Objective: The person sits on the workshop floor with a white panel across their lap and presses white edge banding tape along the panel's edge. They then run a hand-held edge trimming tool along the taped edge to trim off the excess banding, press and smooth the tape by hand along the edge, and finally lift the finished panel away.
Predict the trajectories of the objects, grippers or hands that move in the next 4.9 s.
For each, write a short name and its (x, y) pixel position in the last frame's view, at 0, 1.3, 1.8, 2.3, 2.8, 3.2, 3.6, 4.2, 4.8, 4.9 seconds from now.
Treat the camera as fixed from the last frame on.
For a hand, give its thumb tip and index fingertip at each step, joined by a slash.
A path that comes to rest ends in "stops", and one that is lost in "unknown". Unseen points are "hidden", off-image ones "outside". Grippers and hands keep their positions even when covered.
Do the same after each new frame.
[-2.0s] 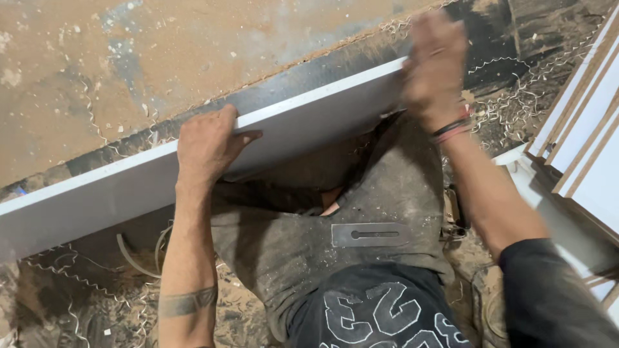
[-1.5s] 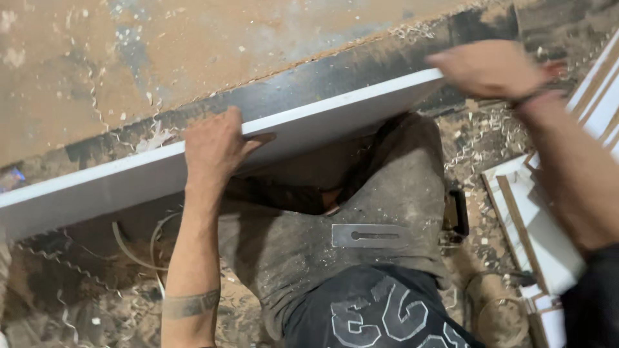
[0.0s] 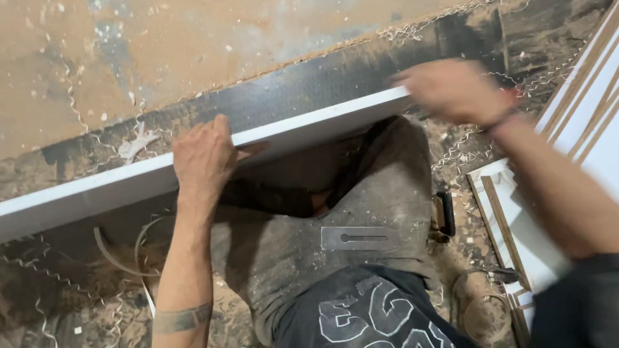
long white laminated panel: (198, 169) (199, 161) (204, 161) (211, 163) (199, 168) (195, 167) (157, 177) (249, 184) (247, 178) (244, 177)
small grey sandpaper piece: hidden hidden (356, 85) (431, 120) hidden hidden hidden hidden hidden hidden
left hand: (263, 146)/(220, 140) (255, 142)/(214, 141) (249, 146)/(208, 142) (303, 127)/(295, 112) (282, 133)/(277, 119) (187, 162)/(174, 150) (86, 196)/(66, 185) (175, 277)/(175, 272) (153, 255)/(153, 259) (156, 255)/(152, 253)
right hand: (394, 90)/(387, 84) (397, 95)/(399, 65) (359, 109)/(363, 74) (442, 102)/(431, 99) (436, 75)/(436, 62) (296, 142)/(292, 115) (386, 103)/(385, 89) (474, 174)/(475, 181) (459, 216)/(457, 215) (457, 226)/(448, 218)

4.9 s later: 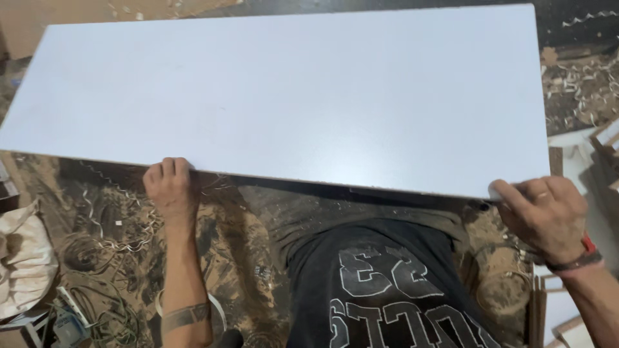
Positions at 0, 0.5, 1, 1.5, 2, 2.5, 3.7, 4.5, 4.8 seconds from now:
long white laminated panel: (280, 102) (256, 92) (293, 66) (398, 10) outside outside outside outside outside
left hand: (186, 168)/(182, 165) (251, 139)/(245, 125) (285, 76)/(325, 52) (314, 60)/(355, 44) (448, 93)/(451, 97) (571, 159)/(557, 159) (478, 252)/(471, 234) (487, 232)/(493, 223) (481, 215)/(486, 208)
right hand: (507, 196)/(499, 186) (538, 203)/(534, 169) (520, 148)/(572, 102) outside outside outside (572, 336)/outside outside outside

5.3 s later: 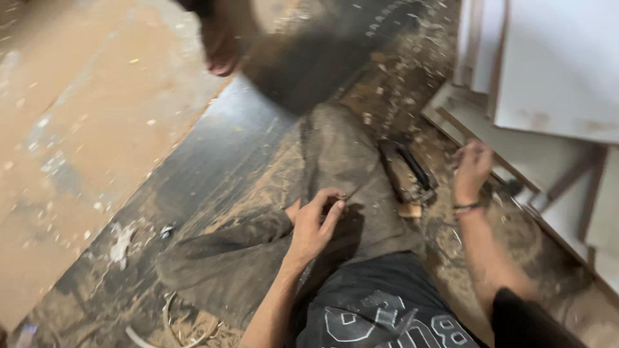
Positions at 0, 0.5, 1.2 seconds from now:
left hand: (341, 204)/(341, 195) (254, 215)/(235, 180) (237, 260)/(205, 219)
right hand: (473, 140)/(471, 139) (261, 206)/(242, 157) (238, 255)/(207, 201)

